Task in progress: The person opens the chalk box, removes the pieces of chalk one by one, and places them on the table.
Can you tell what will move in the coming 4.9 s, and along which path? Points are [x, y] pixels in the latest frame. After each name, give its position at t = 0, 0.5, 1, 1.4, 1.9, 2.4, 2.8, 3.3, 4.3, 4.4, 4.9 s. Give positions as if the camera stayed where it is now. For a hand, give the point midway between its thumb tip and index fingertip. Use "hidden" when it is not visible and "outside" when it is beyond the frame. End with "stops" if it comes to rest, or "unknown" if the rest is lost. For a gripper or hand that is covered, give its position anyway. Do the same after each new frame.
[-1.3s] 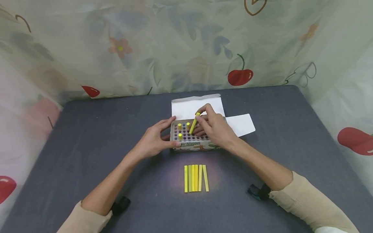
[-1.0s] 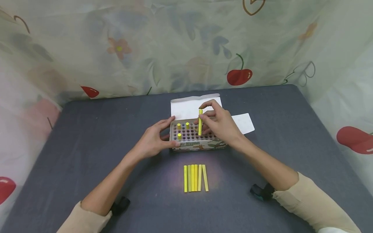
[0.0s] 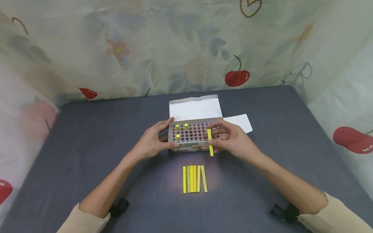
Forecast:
yellow chalk stick: [210, 142] [214, 160] [213, 169] [211, 176] [207, 179] stops
right hand: [207, 136] [210, 152] [208, 161] [207, 165] [207, 166] [208, 165] [205, 160] [203, 147] [192, 124] [190, 124] [187, 125]

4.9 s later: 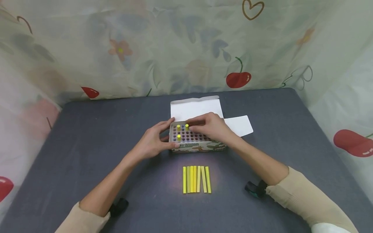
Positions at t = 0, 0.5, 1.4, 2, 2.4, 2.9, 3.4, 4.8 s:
yellow chalk stick: [187, 127] [187, 127] [188, 125] [190, 123] [194, 121] [201, 130] [210, 143] [214, 171]
right hand: [188, 126] [186, 127] [188, 125] [189, 121] [194, 116] [199, 122] [208, 135] [211, 160]

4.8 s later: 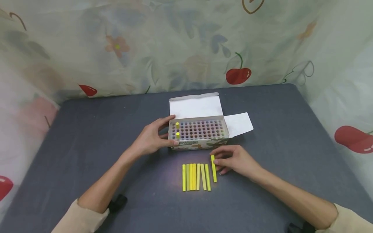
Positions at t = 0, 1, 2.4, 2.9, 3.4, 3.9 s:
right hand: [211, 158] [211, 161] [195, 135] [189, 124] [185, 122] [181, 123]

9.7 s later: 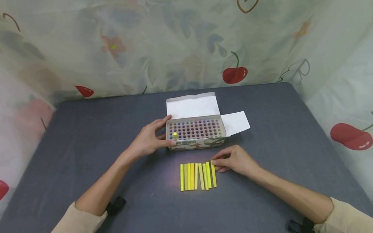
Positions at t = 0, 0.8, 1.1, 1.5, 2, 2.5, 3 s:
right hand: [211, 160] [209, 159] [205, 153] [199, 143] [187, 135] [179, 133] [175, 135]

